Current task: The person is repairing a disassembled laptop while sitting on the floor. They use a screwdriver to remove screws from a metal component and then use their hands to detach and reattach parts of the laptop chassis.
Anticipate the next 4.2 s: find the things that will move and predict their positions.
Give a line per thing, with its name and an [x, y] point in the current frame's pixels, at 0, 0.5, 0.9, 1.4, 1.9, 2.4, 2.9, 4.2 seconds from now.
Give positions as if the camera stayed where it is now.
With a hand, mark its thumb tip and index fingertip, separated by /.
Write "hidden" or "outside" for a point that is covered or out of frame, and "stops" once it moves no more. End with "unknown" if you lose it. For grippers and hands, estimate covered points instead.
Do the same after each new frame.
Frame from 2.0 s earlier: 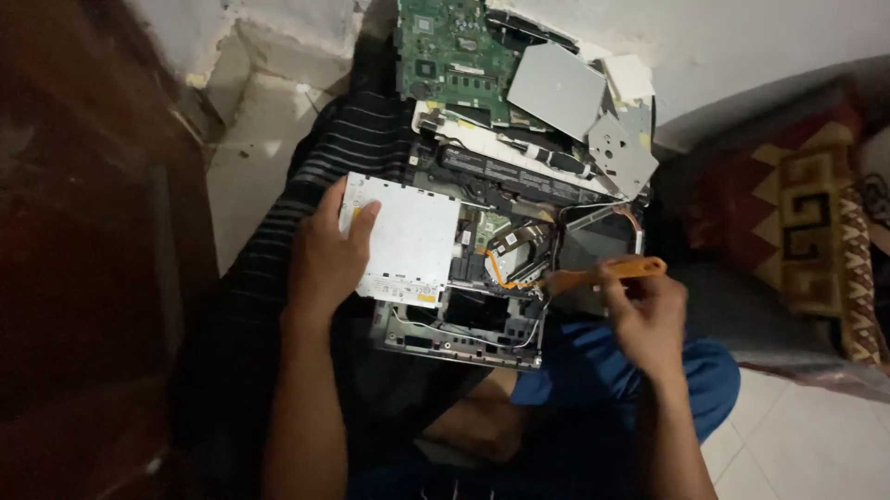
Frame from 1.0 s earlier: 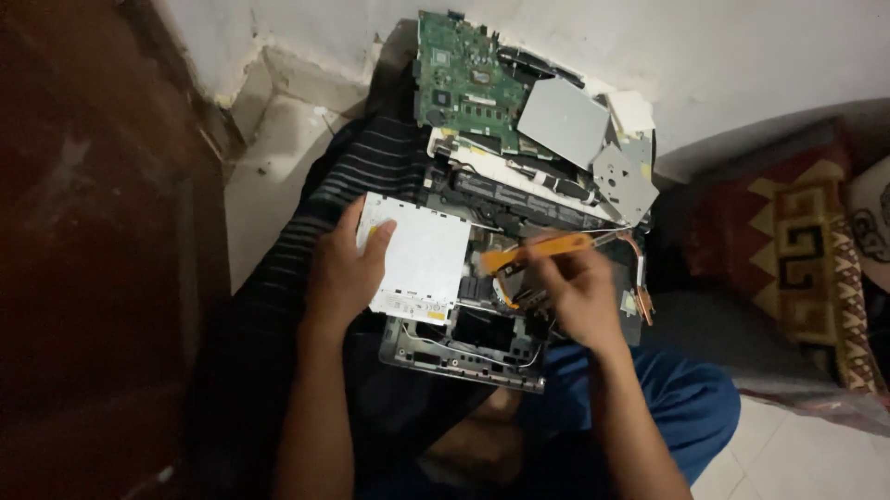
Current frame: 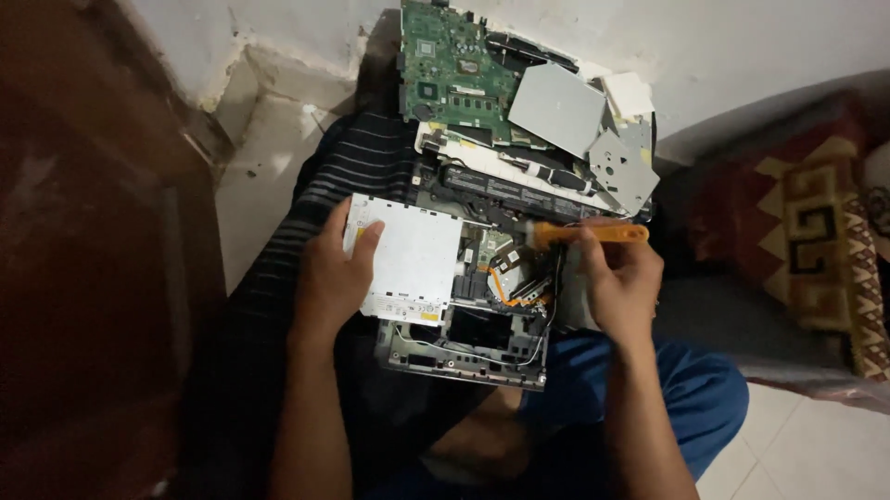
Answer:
orange-handled brush: [585, 235] [601, 250] [597, 191] [524, 179] [515, 180] stops
silver optical drive with yellow label: [445, 264] [445, 265] [444, 265] [442, 265] [467, 282] [524, 310] [503, 279] [582, 197]
left hand: [381, 218]/[352, 201] [379, 220]/[352, 200] [378, 221]/[349, 203] [374, 222]/[350, 203] [357, 239]/[364, 242] [378, 279]/[386, 257] [423, 286]/[411, 253] [509, 227]/[503, 173]
right hand: [583, 235]/[582, 226] [598, 255]/[598, 248] [592, 191]/[590, 179] [542, 179]/[550, 154] [549, 321]/[552, 300] [626, 340]/[625, 318] [540, 318]/[545, 304] [646, 249]/[654, 221]

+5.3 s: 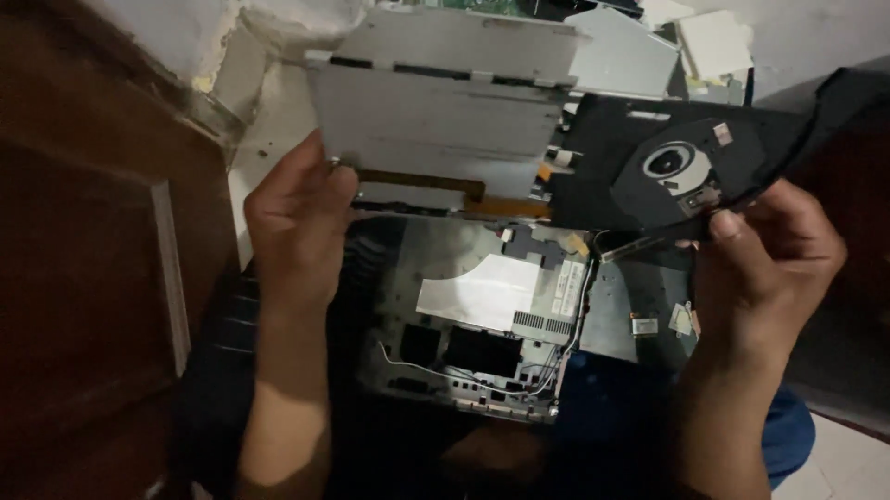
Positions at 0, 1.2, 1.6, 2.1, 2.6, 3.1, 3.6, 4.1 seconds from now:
silver optical drive with yellow label: [553, 150] [579, 224] [561, 223] [494, 237] [461, 259] stops
left hand: [350, 175]/[330, 122] [371, 220]/[372, 175] [356, 212]/[356, 207] [367, 184]/[380, 188] [366, 196]/[365, 185] [372, 201]/[362, 190] [392, 203]/[362, 187] [407, 224]/[361, 172]
right hand: [720, 218]/[735, 174] [758, 281]/[751, 272] [748, 241]/[756, 248] [619, 230]/[637, 210] [569, 261]/[585, 234] [650, 218]/[646, 217] [617, 191]/[616, 165] [618, 195]/[607, 163]

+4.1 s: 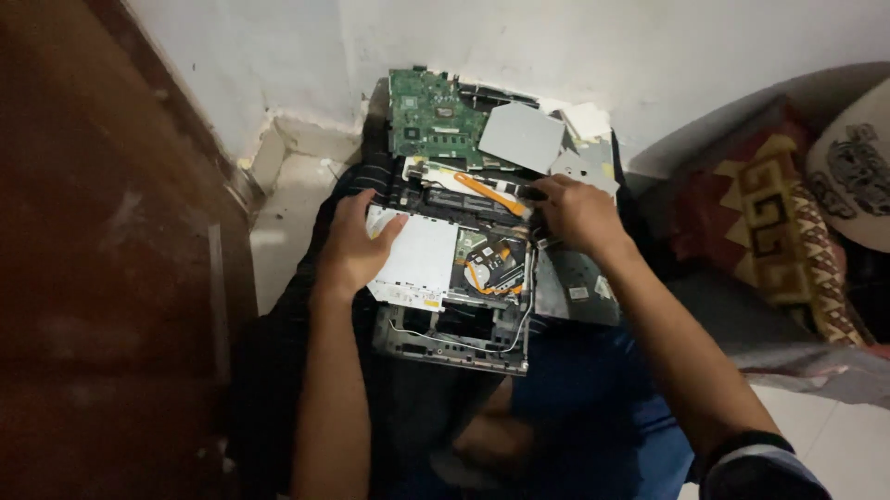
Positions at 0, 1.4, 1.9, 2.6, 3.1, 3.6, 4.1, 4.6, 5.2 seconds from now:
small silver metal plate with holes: [580, 172] [580, 172] [580, 172] [580, 172] [583, 185] [543, 233] [482, 274] [485, 274] [491, 272]
black and white screwdriver: [530, 192] [645, 214] [590, 202] [538, 195] [526, 187] stops
left hand: [407, 220]/[372, 198] [506, 286]/[499, 241] [500, 297]/[488, 240] [504, 298]/[490, 244] [498, 302]/[485, 247] [493, 296]/[478, 235] [457, 293]/[450, 233] [453, 285]/[449, 226] [452, 279]/[451, 222]
right hand: [542, 204]/[532, 186] [687, 187]/[663, 215] [612, 197]/[618, 205] [544, 200]/[560, 193] [579, 213]/[611, 169] [551, 282]/[576, 214] [492, 314]/[503, 248] [494, 305]/[503, 241] [499, 304]/[504, 238]

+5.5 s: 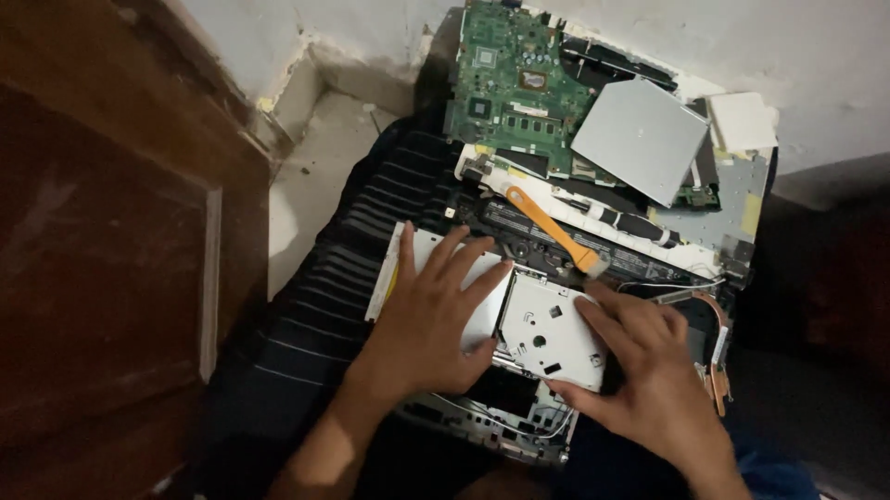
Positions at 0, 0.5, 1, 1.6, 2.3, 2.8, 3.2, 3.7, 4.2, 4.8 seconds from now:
small silver metal plate with holes: [553, 331] [554, 330] [545, 328] [681, 296] [675, 295] [667, 298] [646, 314] [642, 319] [639, 326] [607, 392]
left hand: [492, 342]/[508, 264] [492, 339]/[506, 262] [495, 335]/[507, 262] [497, 334]/[507, 261] [502, 331]/[507, 262] [496, 336]/[513, 297] [501, 328]/[520, 316] [494, 334]/[522, 313] stops
right hand: [556, 389]/[580, 302] [557, 386]/[582, 298] [545, 383]/[576, 300] [678, 362]/[710, 276] [666, 356]/[701, 277] [653, 361]/[689, 280] [634, 384]/[670, 292] [637, 395]/[669, 292] [640, 404]/[667, 298] [630, 472]/[606, 352]

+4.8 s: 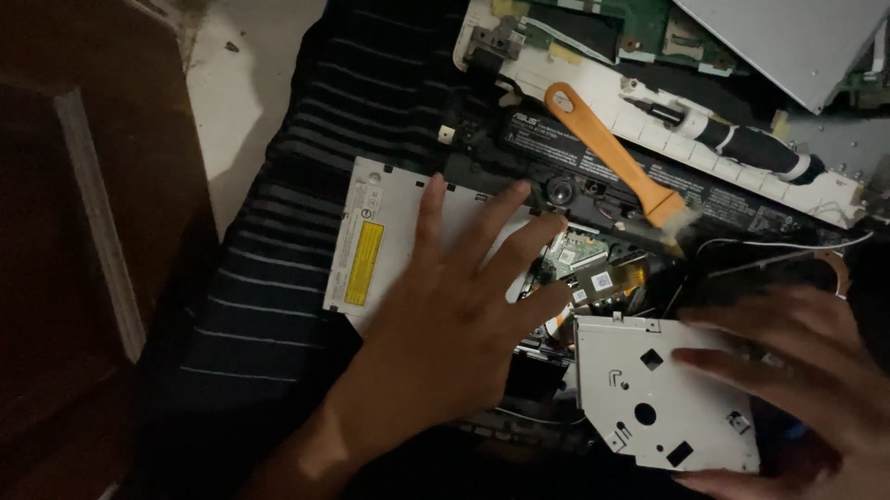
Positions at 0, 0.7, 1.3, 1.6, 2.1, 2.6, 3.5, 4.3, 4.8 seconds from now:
small silver metal plate with holes: [665, 393] [690, 363] [704, 361] [697, 359] [685, 352] [679, 342] [674, 340] [648, 373] [643, 371]
left hand: [512, 319]/[563, 294] [511, 321]/[559, 295] [511, 320]/[565, 300] [510, 321]/[562, 299] [506, 318]/[564, 308] [549, 320]/[559, 318] [567, 332]/[549, 314] [564, 328]/[546, 290] [548, 325]/[547, 300]
right hand: [681, 484]/[673, 344] [700, 459]/[704, 313] [718, 431]/[707, 307] [723, 448]/[706, 301] [707, 430]/[698, 303] [707, 417]/[705, 309] [693, 414]/[708, 328] [662, 447]/[665, 350] [653, 439]/[655, 336]

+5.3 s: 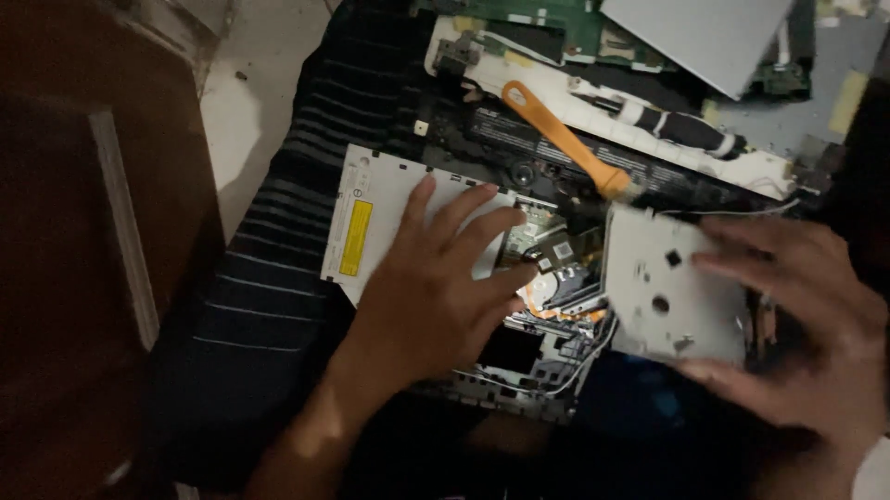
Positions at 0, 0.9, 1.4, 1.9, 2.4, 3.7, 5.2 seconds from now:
small silver metal plate with holes: [674, 287] [694, 157] [648, 96] [640, 94] stops
black and white screwdriver: [676, 128] [676, 128] [706, 134] [735, 141] [765, 148] [854, 298] [779, 350]
left hand: [518, 298]/[528, 277] [527, 297]/[548, 256] [520, 303]/[537, 267] [523, 316]/[537, 275] [522, 311]/[532, 272] [526, 308]/[536, 273] [689, 385]/[678, 371]
right hand: [684, 365]/[703, 255] [684, 235]/[769, 134] [664, 157]/[706, 84] [665, 101]/[655, 83] [803, 163]/[791, 137] outside outside/[855, 350]

